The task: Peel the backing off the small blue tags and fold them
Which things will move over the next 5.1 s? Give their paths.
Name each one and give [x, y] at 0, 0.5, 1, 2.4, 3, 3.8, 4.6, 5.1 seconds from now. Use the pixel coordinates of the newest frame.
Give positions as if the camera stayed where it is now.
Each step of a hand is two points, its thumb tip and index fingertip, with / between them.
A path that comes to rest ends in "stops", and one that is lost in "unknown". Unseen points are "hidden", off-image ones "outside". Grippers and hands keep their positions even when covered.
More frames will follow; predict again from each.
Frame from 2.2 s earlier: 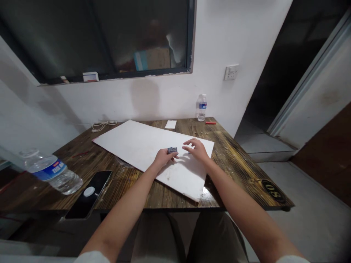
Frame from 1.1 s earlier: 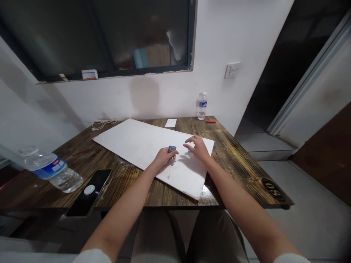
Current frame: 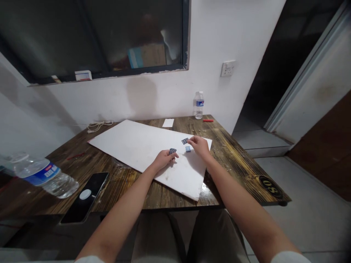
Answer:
small blue tag: [185, 141] [188, 149] hidden hidden hidden hidden hidden hidden
right hand: [188, 140]/[188, 143] [191, 148]/[191, 148] [175, 154]/[177, 152] [182, 145]/[185, 146] [188, 149]/[191, 147] [189, 151]/[192, 144] [174, 155]/[177, 153] [177, 149]/[179, 150]

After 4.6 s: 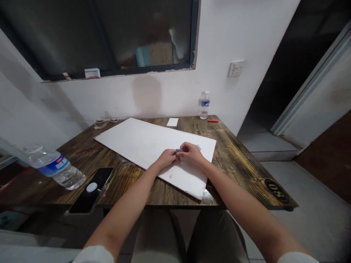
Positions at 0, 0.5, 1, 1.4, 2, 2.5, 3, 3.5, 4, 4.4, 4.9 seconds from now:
bunch of small blue tags: [178, 151] [177, 148] [177, 148] [176, 148] [174, 147] [175, 148] [174, 147] [173, 145] [177, 150] [176, 149] [174, 147]
small blue tag: hidden hidden hidden [181, 148] [194, 143] [195, 148] hidden hidden hidden hidden hidden
left hand: [182, 156]/[180, 161] [181, 150]/[183, 153] [182, 152]/[183, 154] [180, 151]/[180, 154] [180, 149]/[178, 153] [180, 150]/[178, 153] [180, 149]/[180, 152] [177, 146]/[179, 149] [183, 154]/[183, 155] [181, 151]/[182, 153] [179, 150]/[178, 151]
right hand: [177, 153]/[181, 151] [181, 148]/[182, 148] [180, 150]/[183, 150] [182, 147]/[183, 145] [196, 140]/[194, 139] [189, 141]/[190, 140] [189, 142]/[188, 144] [193, 143]/[194, 140] [180, 151]/[183, 151] [180, 149]/[183, 151] [182, 146]/[182, 149]

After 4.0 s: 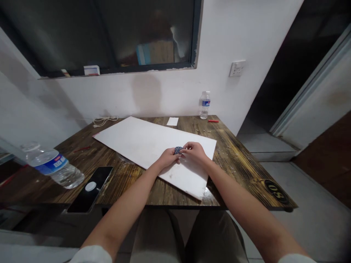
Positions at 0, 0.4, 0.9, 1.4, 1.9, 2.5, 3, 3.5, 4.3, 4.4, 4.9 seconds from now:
bunch of small blue tags: [178, 150] [177, 148] [174, 147] [170, 145] [174, 147] [165, 142] [177, 150] [177, 146] [176, 147] [176, 146] [169, 143]
small blue tag: hidden hidden [180, 148] [183, 148] [182, 156] [182, 156] hidden hidden hidden hidden hidden
small blue tag: hidden hidden hidden [176, 146] [180, 148] [184, 154] hidden hidden hidden hidden hidden
left hand: [184, 153]/[184, 154] [182, 151]/[183, 153] [180, 149]/[179, 151] [177, 146]/[174, 148] [180, 149]/[177, 153] [170, 142]/[171, 143] [182, 153]/[182, 154] [181, 147]/[183, 151] [181, 149]/[181, 149] [181, 149]/[181, 149] [174, 144]/[173, 146]
right hand: [181, 150]/[184, 151] [181, 149]/[183, 151] [182, 146]/[182, 149] [187, 145]/[185, 148] [183, 146]/[183, 147] [184, 153]/[185, 154] [180, 150]/[182, 148] [182, 146]/[184, 148] [182, 147]/[185, 149] [182, 147]/[184, 149] [185, 148]/[183, 146]

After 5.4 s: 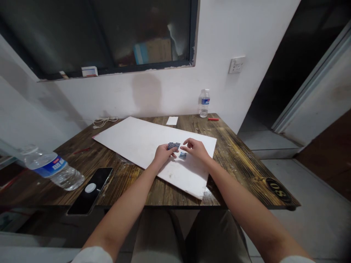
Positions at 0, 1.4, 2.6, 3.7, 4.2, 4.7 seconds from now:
bunch of small blue tags: [173, 146] [170, 145] [167, 143] [170, 145] stops
right hand: [181, 147]/[183, 146] [183, 145]/[185, 147] [190, 146]/[189, 141] [203, 140]/[197, 132] [202, 135]/[201, 137] [200, 134]/[202, 137]

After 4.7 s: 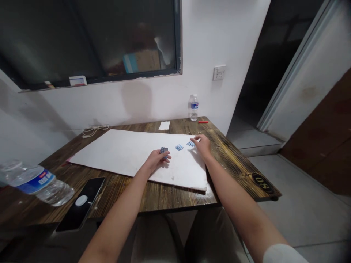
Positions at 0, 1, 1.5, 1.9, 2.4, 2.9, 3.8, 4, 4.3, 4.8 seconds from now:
bunch of small blue tags: [163, 150] [164, 151] [168, 153] [173, 154] [172, 152] [169, 152] [158, 146] [158, 146] [161, 148] [168, 153]
small blue tag: hidden hidden hidden hidden hidden [174, 153] [180, 145] [175, 155] [173, 161] [173, 161]
left hand: [169, 153]/[168, 154] [170, 153]/[169, 154] [175, 157]/[173, 159] [177, 160]/[177, 159] [175, 155]/[178, 156] [174, 154]/[173, 155] [163, 147]/[163, 147] [163, 148]/[163, 147] [167, 149]/[166, 150] [175, 157]/[174, 158]
right hand: [191, 138]/[194, 141] [187, 140]/[187, 134] [172, 154]/[175, 150] [171, 155]/[176, 153] [173, 153]/[178, 152] [174, 150]/[177, 151] [183, 143]/[184, 145] [177, 152]/[179, 155] [176, 155]/[175, 155] [172, 154]/[175, 154]

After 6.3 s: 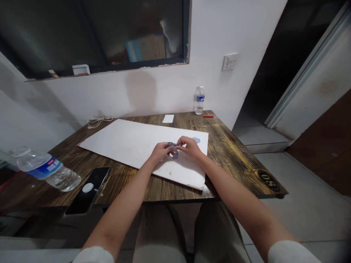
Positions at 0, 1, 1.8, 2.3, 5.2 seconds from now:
bunch of small blue tags: [172, 145] [162, 139] stops
left hand: [176, 147]/[175, 149] [167, 139]/[166, 141] stops
right hand: [175, 146]/[178, 147] [174, 159]/[176, 152] [176, 152]/[175, 152] [176, 150]/[176, 150] unknown

